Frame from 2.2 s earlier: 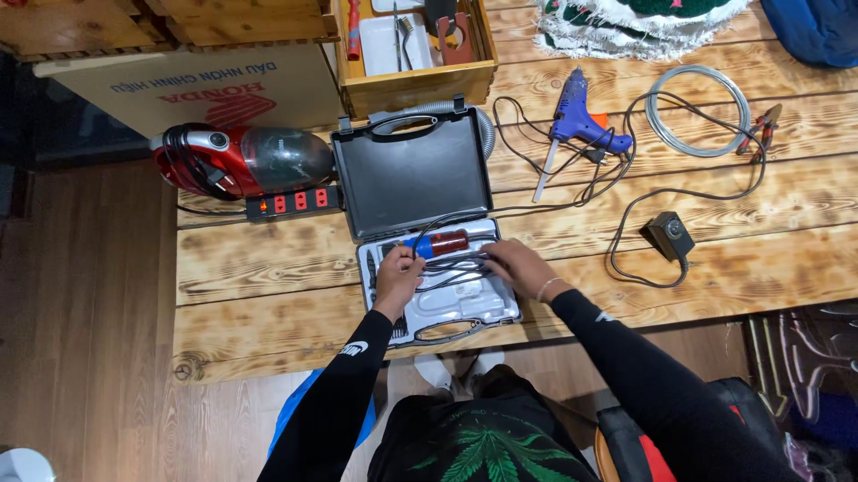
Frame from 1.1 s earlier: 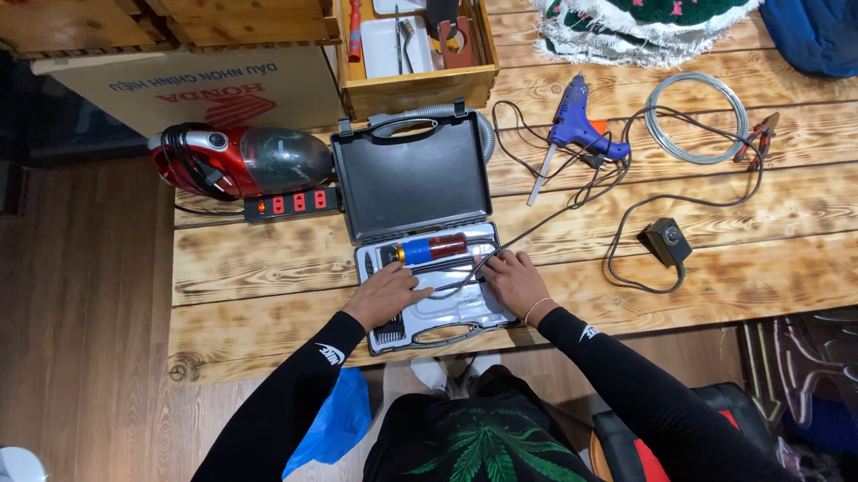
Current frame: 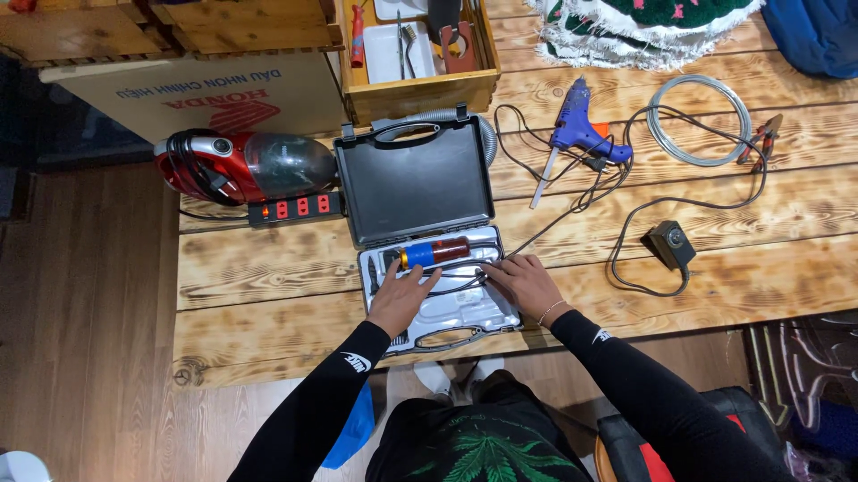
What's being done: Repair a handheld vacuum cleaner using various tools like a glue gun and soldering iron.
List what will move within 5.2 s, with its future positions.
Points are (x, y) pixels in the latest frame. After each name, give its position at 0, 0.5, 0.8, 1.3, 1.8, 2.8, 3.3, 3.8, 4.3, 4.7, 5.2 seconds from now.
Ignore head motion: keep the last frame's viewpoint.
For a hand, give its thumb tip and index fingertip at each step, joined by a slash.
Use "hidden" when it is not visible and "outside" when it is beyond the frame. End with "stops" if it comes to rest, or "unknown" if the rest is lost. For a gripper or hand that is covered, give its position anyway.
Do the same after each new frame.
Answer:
black clipper power cord with adapter: (464, 274) (463, 271) (470, 266) (493, 264) (495, 266) (468, 270) (459, 270) (452, 271) (462, 276) (463, 272) (475, 267)
left hand: (405, 294)/(438, 269) (414, 293)/(438, 267) (448, 296)/(463, 271) (477, 314)/(475, 281) (475, 319)/(473, 282) (438, 259)/(450, 265) (412, 253)/(415, 253) (413, 284)/(427, 262) (415, 294)/(424, 292) (420, 291)/(422, 289) (423, 292)/(448, 260)
right hand: (491, 284)/(483, 267) (480, 279)/(479, 261) (481, 278)/(479, 258) (536, 226)/(541, 230) (600, 245)/(597, 235) (501, 277)/(492, 246) (498, 275)/(490, 251) (488, 285)/(470, 250) (477, 267)/(476, 254) (490, 277)/(483, 255) (495, 272)/(504, 242)

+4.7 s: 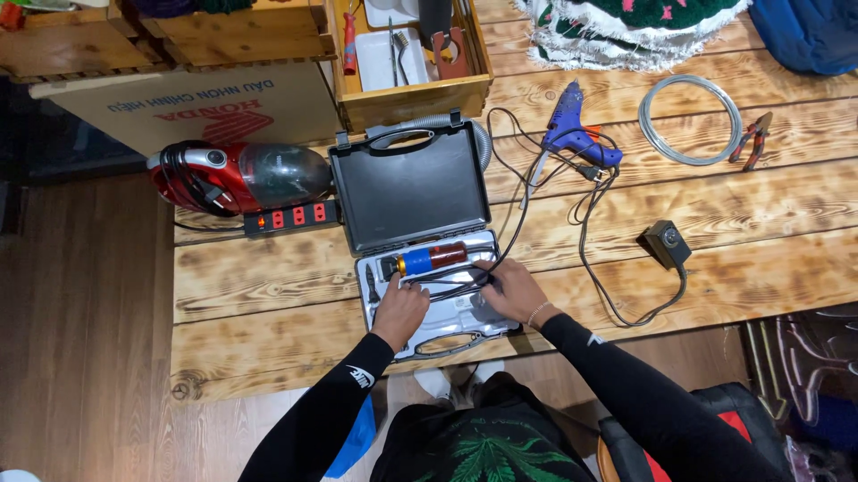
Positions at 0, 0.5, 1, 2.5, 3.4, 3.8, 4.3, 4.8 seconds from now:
black clipper power cord with adapter: (459, 280) (470, 275) (484, 275) (459, 281) stops
left hand: (416, 300)/(418, 298) (419, 301)/(443, 269) (438, 301)/(459, 271) (436, 269)/(435, 279) (422, 311)/(430, 305) (417, 306)/(443, 290) (411, 305)/(424, 297) (416, 307)/(423, 300)
right hand: (485, 285)/(478, 263) (490, 279)/(499, 250) (515, 250)/(526, 236) (489, 271)/(483, 259) (485, 272)/(486, 266) (486, 271)/(485, 265) (493, 283)/(479, 267) (491, 283)/(477, 271)

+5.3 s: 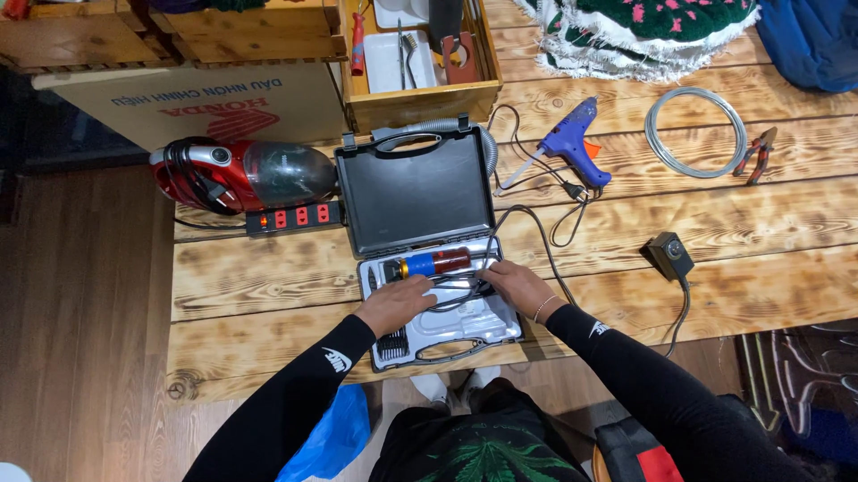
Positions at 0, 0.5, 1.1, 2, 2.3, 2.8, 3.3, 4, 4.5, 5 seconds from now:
black clipper power cord with adapter: (461, 287) (460, 288) (457, 287) (456, 282) (459, 284) (456, 286) (472, 284) (488, 270) (484, 271) (446, 280)
left hand: (418, 306)/(430, 302) (413, 305)/(432, 300) (412, 303)/(414, 305) (411, 307)/(422, 300) (416, 309)/(421, 300) (406, 315)/(420, 306) (440, 292)/(465, 265) (434, 299)/(468, 273) (432, 301)/(469, 280) (421, 298)/(429, 292)
right hand: (496, 286)/(481, 275) (495, 287)/(485, 278) (498, 286)/(482, 275) (485, 291)/(480, 276) (488, 289)/(483, 275) (482, 291)/(475, 272) (480, 287)/(478, 271) (530, 229)/(526, 230) (486, 243)/(498, 233) (479, 292)/(457, 277)

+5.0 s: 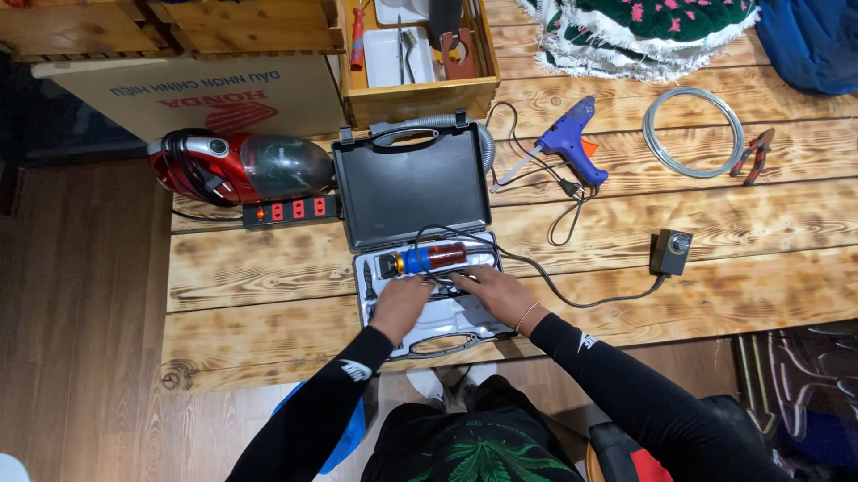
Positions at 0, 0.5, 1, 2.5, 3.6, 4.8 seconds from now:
black clipper power cord with adapter: (445, 277) (442, 282) (444, 286) (455, 281) (453, 282) (479, 279)
left hand: (420, 294)/(428, 289) (418, 300)/(415, 297) (418, 304)/(412, 285) (412, 295)/(433, 278) (405, 307)/(425, 295) (433, 303)/(476, 281)
right hand: (477, 290)/(456, 275) (480, 285)/(454, 270) (484, 293)/(468, 277) (483, 294)/(474, 266) (487, 299)/(476, 281) (524, 275)/(522, 299)

